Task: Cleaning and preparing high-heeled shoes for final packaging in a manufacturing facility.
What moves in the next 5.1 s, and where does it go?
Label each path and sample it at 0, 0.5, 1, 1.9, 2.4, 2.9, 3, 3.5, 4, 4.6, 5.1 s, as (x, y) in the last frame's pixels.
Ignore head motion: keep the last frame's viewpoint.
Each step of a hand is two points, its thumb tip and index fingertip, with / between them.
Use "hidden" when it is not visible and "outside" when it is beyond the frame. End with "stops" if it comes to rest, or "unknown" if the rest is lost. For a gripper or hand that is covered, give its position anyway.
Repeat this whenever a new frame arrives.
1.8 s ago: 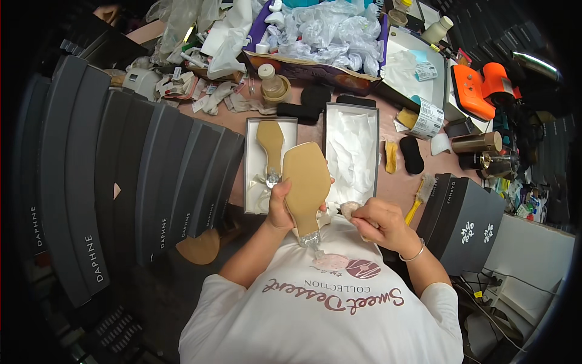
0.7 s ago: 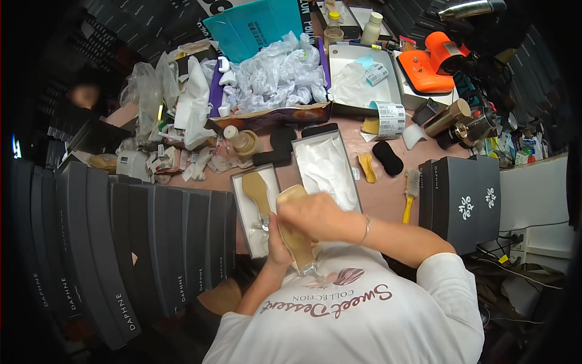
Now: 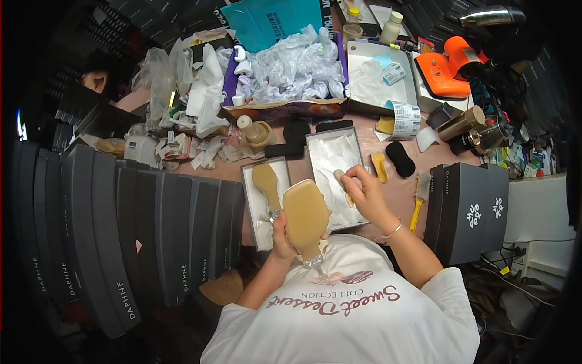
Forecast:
high-heeled sandal with tan sole and clear heel: (306, 218) (306, 222) (301, 217) (307, 220) (304, 218) (301, 210) (303, 208) (320, 211) (325, 226) (324, 218) (329, 216)
small yellowish crepe rubber eraser: (343, 181) (312, 181) (307, 215) (309, 186) (317, 208) (366, 160) (377, 165) (369, 166) stops
yellow-handled brush: (419, 200) (419, 200) (419, 200) (419, 200) (419, 200) (419, 200) (419, 200) (415, 198) (362, 223) (404, 187) (400, 169)
left hand: (277, 210)/(310, 190) (277, 209)/(313, 197) (275, 207)/(309, 198) (272, 204)/(314, 201) (277, 204)/(311, 195) (277, 194)/(308, 181) (279, 193)/(311, 179) (321, 238)/(331, 217) (326, 248)/(334, 229) (324, 248)/(335, 228) (329, 242)/(337, 225)
right hand: (342, 179)/(345, 180) (309, 205)/(319, 203) (308, 226)/(313, 222) (300, 191)/(310, 188) (317, 214)/(325, 211) (362, 168)/(369, 161) (375, 176)/(384, 166) (411, 207)/(415, 205) (379, 233)/(377, 212) (410, 211)/(413, 189) (402, 190)/(404, 172)

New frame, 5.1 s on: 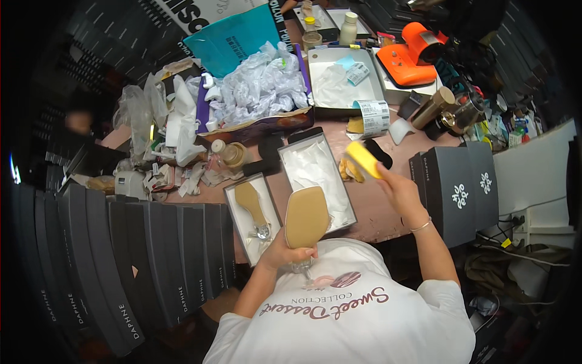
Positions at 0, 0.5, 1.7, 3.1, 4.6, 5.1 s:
high-heeled sandal with tan sole and clear heel: (306, 223) (284, 200) (317, 193) (258, 226) (273, 240) (259, 227)
high-heeled sandal with tan sole and clear heel: (251, 207) (251, 207) (282, 207) (255, 195) stops
yellow-handled brush: (371, 166) (400, 192) stops
small whitish wiping cloth: (212, 178) (212, 178) (212, 178) (212, 178) (275, 216) (262, 211)
left hand: (311, 248)/(316, 230) (294, 222)/(293, 200) (288, 232)/(287, 221) (235, 208)/(254, 192) (257, 209)/(281, 202) (244, 194)/(271, 192)
right hand: (378, 186)/(376, 168) (333, 214)/(329, 195) (317, 226)/(315, 222) (276, 208)/(277, 210) (287, 217)/(280, 203) (278, 206)/(267, 196)

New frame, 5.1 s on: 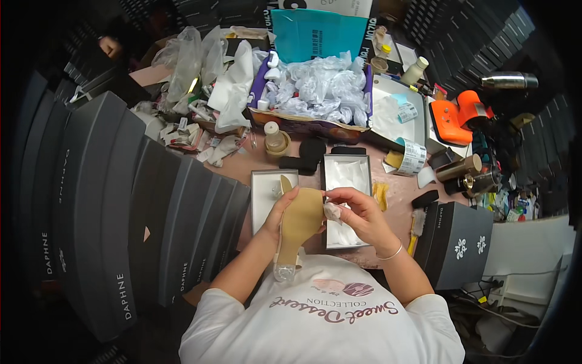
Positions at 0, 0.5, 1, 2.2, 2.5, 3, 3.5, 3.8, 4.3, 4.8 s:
high-heeled sandal with tan sole and clear heel: (298, 224) (297, 228) (296, 215) (290, 225) (290, 225) (290, 220) (289, 222) (303, 232) (300, 244) (298, 246)
small whitish wiping cloth: (332, 211) (300, 197) (279, 127) (321, 147) (315, 148) (282, 122) (288, 143) (325, 212) (321, 234) (315, 218)
clear plastic bottle with white cap: (274, 136) (274, 136) (274, 136) (306, 133) (297, 134) (278, 133) (275, 138) stops
left hand: (295, 186)/(321, 193) (290, 192)/(313, 197) (283, 188)/(308, 188) (270, 198)/(300, 191) (270, 198)/(299, 191) (268, 196)/(295, 187) (268, 195)/(293, 186) (290, 205)/(312, 197) (287, 216)/(307, 206) (281, 217)/(301, 205)
right hand: (335, 210)/(327, 197) (311, 208)/(306, 199) (286, 129)/(283, 121) (340, 135)/(337, 132) (332, 135)/(329, 133) (289, 133)/(286, 116) (295, 153)/(294, 147) (319, 234)/(316, 227) (315, 243)/(318, 237) (314, 233)/(316, 228)

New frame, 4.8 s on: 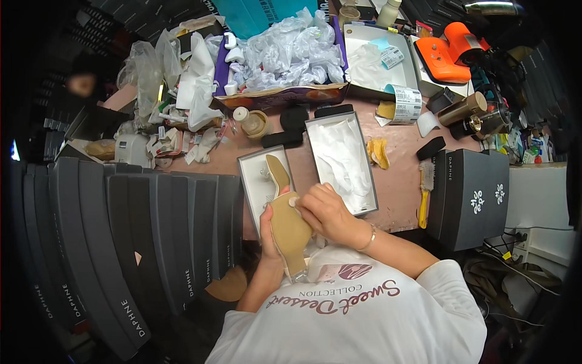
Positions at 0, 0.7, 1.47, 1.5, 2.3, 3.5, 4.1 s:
small whitish wiping cloth: (296, 202) (296, 232) (275, 210) (275, 232) (291, 203) (309, 202) (287, 204)
right hand: (303, 215)/(303, 210) (304, 226)/(304, 224) (286, 214)/(282, 207) (287, 224)/(283, 218) (297, 216)/(294, 211) (303, 187)/(301, 185) (298, 214)/(291, 204)

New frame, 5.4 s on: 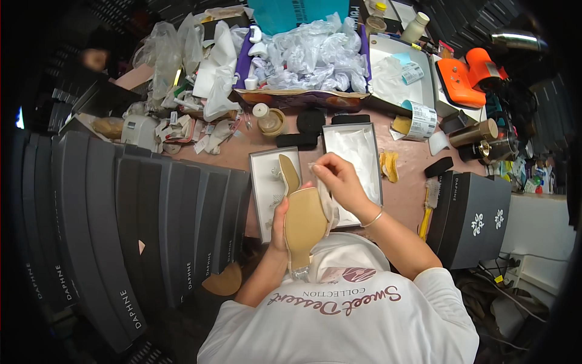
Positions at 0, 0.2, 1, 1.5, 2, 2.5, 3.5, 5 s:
high-heeled sandal with tan sole and clear heel: (304, 226) (298, 225) (270, 176) (268, 170) (279, 177) (285, 186) (305, 208) (309, 255)
small whitish wiping cloth: (324, 193) (332, 185) (262, 109) (267, 111) (328, 109) (260, 111) (301, 246) (315, 235)
clear plastic bottle with white cap: (266, 117) (266, 117) (261, 118) (265, 120) (292, 104) (260, 123) (262, 119) (262, 119)
left hand: (281, 196)/(309, 184) (271, 197)/(304, 182) (241, 158)/(268, 141) (239, 151)/(265, 133) (252, 151)/(275, 140) (259, 162)/(279, 154) (280, 182)/(302, 174) (324, 208)/(349, 216)
right hand: (317, 171)/(319, 171) (334, 165)/(331, 168) (266, 116)/(260, 109) (273, 124)/(264, 109) (326, 94)/(332, 87) (267, 118)/(258, 108) (314, 242)/(300, 237) (331, 249)/(319, 242)

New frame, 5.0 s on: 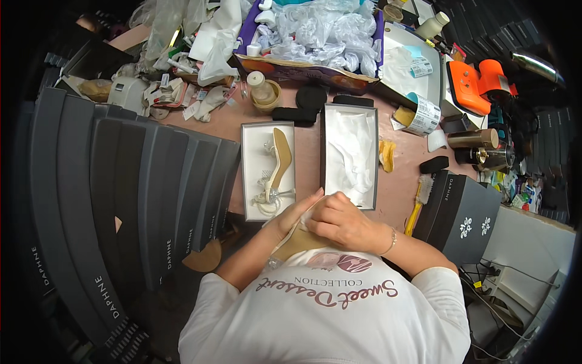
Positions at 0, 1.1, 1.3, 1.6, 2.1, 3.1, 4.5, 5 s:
high-heeled sandal with tan sole and clear heel: (298, 238) (310, 224) (309, 228) (309, 227) (303, 218) (295, 219) (359, 154) (359, 154)
high-heeled sandal with tan sole and clear heel: (279, 165) (279, 165) (279, 165) (279, 165) (279, 165) (279, 165) (297, 181) (313, 221)
small whitish wiping cloth: (308, 217) (335, 212) (322, 200) (324, 191) (321, 220) (305, 177) (349, 161) (327, 171)
left hand: (319, 190)/(343, 201) (313, 188)/(338, 199) (306, 190)/(330, 199) (306, 188)/(331, 196) (296, 180)/(326, 185) (283, 176)/(316, 177) (289, 208)/(293, 199) (305, 186)/(314, 193)
right hand: (324, 234)/(312, 226) (336, 220)/(331, 213) (330, 216)/(327, 208) (330, 209)/(330, 202) (327, 221)/(326, 215) (307, 204)/(305, 200) (349, 150)/(348, 149) (331, 166)/(328, 166)

